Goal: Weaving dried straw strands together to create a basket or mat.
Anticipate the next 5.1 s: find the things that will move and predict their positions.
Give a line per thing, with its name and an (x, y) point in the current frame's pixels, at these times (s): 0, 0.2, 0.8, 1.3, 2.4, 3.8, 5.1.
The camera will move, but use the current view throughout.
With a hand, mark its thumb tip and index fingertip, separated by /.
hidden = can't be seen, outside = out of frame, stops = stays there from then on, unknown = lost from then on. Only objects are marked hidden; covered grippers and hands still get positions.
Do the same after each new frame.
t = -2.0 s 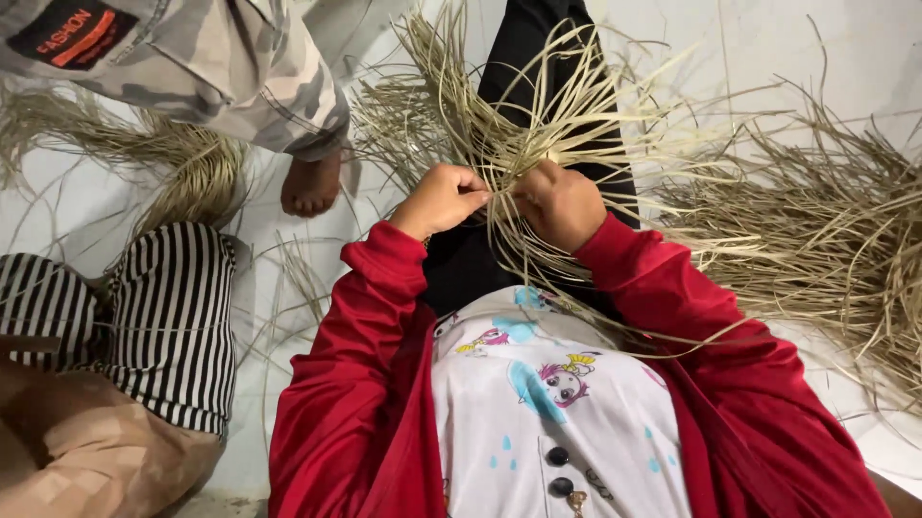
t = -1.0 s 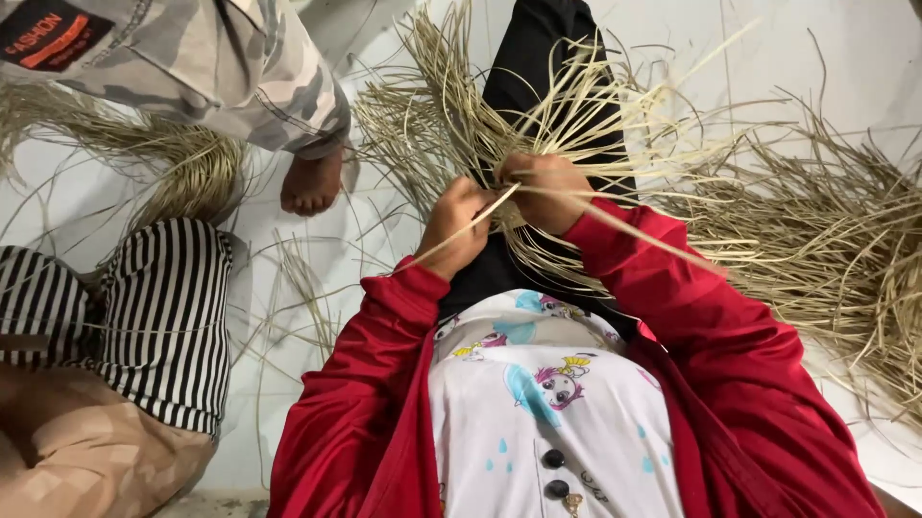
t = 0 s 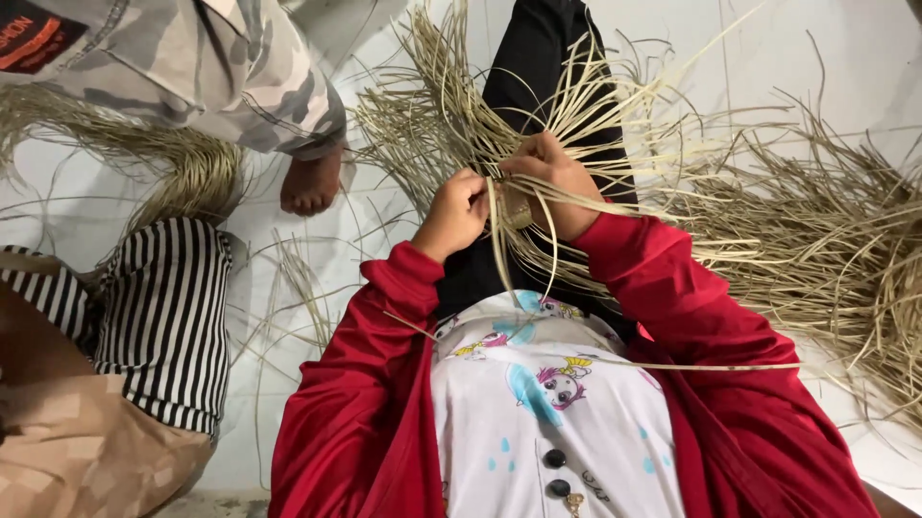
round woven straw piece with loose strands: (519, 193) (519, 193) (521, 194) (528, 191) (519, 193) (517, 176) (502, 181)
left hand: (490, 194)/(498, 195) (496, 195)/(500, 194) (500, 195)/(499, 204) (500, 198)/(500, 196) (501, 202)/(501, 194) (513, 159)/(484, 184) (482, 175)/(471, 182)
right hand: (514, 181)/(505, 172) (507, 190)/(506, 181) (501, 208)/(514, 198) (517, 199)/(515, 186) (507, 194)/(510, 193) (534, 239)/(557, 201) (609, 205)/(629, 217)

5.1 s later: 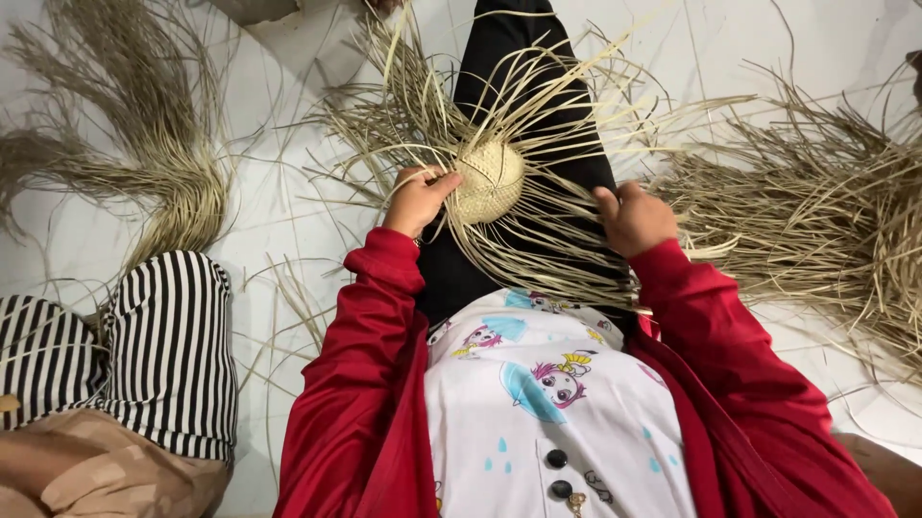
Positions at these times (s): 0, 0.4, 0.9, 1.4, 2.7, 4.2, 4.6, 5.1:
round woven straw piece with loose strands: (484, 180) (507, 190) (510, 193) (511, 196) (509, 185) stops
left hand: (462, 176)/(452, 184) (474, 182)/(473, 185) (500, 190)/(489, 190) (502, 180)/(477, 133) (473, 192)/(469, 183) (482, 198)/(477, 193) (477, 192)/(483, 191) (470, 187)/(473, 190)
right hand: (595, 192)/(618, 201) (674, 232)/(679, 247) (532, 202)/(526, 197) (499, 191)/(504, 188) (485, 209)/(490, 226) (480, 181)/(484, 179) (491, 205)/(500, 211) (502, 190)/(497, 177)

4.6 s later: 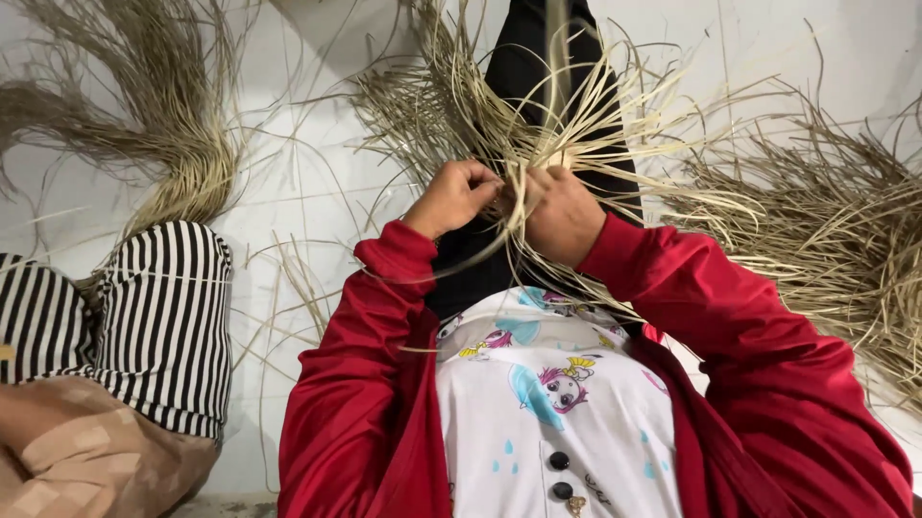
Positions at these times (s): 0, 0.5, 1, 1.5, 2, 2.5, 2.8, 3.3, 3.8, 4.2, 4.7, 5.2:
left hand: (496, 190)/(502, 190) (490, 185)/(493, 188) (493, 190)/(492, 192) (500, 195)/(499, 186) (496, 187)/(495, 188) (493, 184)/(499, 182) (494, 184)/(484, 186) (498, 184)/(499, 186) (501, 188)/(495, 182) (502, 176)/(503, 184) (501, 174)/(508, 169) (510, 192)/(512, 191)
right hand: (513, 204)/(520, 211) (524, 190)/(519, 177) (530, 138)/(524, 141) (514, 174)/(478, 149) (523, 203)/(521, 183) (503, 201)/(504, 184) (517, 191)/(515, 191) (508, 202)/(513, 196) (507, 200)/(513, 195) (510, 170)/(515, 167) (514, 176)/(514, 172) (523, 178)/(515, 176)

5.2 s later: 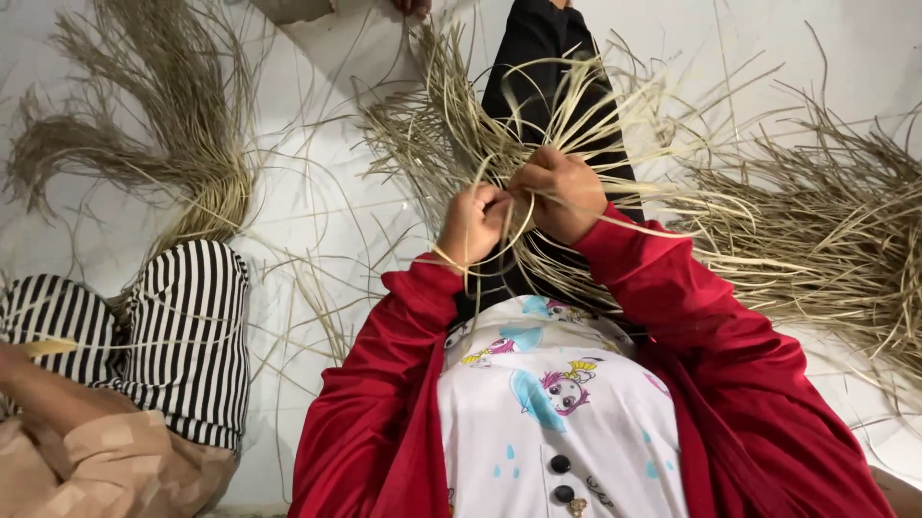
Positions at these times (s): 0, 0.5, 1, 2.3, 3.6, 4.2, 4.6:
left hand: (512, 203)/(513, 202) (502, 196)/(509, 193) (504, 196)/(515, 187) (508, 192)/(513, 188) (512, 190)/(515, 185) (503, 172)/(506, 180) (521, 201)/(499, 214)
right hand: (524, 190)/(515, 188) (520, 195)/(518, 191) (522, 197)/(527, 191) (528, 187)/(530, 183) (526, 186)/(535, 182) (511, 210)/(510, 194) unknown

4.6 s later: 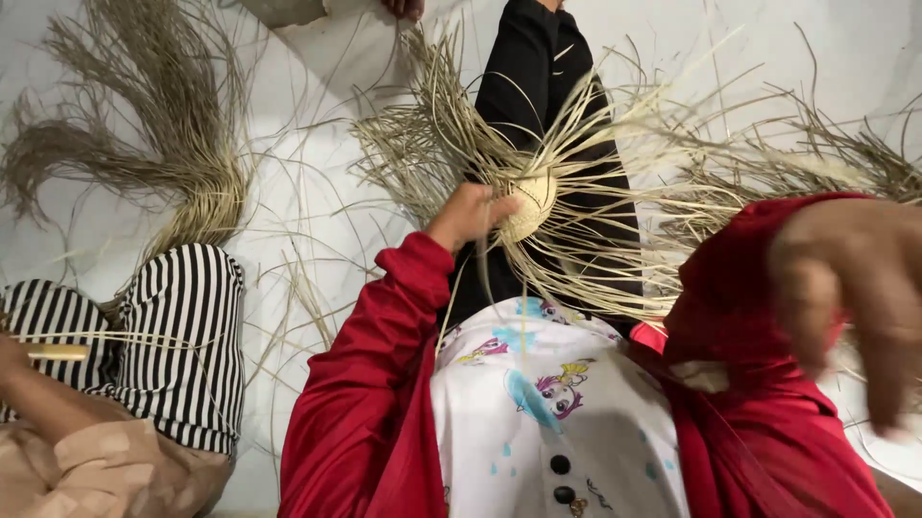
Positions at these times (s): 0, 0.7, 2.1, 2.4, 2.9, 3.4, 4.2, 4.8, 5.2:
left hand: (517, 203)/(495, 216) (513, 196)/(506, 187) (502, 192)/(489, 199) (497, 183)/(491, 183) (494, 207)/(490, 210) (495, 206)/(476, 220) (493, 217)/(499, 224) stops

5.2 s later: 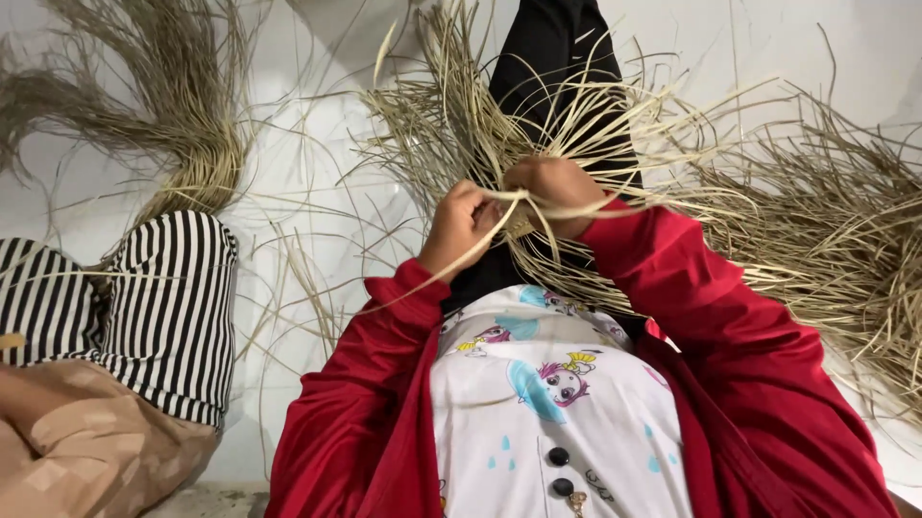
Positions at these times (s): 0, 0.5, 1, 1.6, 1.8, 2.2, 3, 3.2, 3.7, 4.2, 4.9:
left hand: (496, 206)/(499, 207) (500, 197)/(505, 200) (505, 197)/(512, 199) (515, 205)/(523, 203) (515, 201)/(524, 201) (511, 198)/(516, 192) (518, 192)/(516, 191) (519, 188)/(508, 193) (518, 195)/(499, 202) (532, 194)/(515, 185) (514, 158)/(483, 130)
right hand: (513, 205)/(509, 200) (513, 194)/(519, 189) (528, 198)/(526, 196) (533, 204)/(530, 191) (528, 195)/(534, 185) (523, 205)/(529, 188) (535, 195)/(530, 193) (526, 206)/(530, 197) (691, 285)/(633, 246) (525, 189)/(518, 186) (687, 84)/(665, 107)

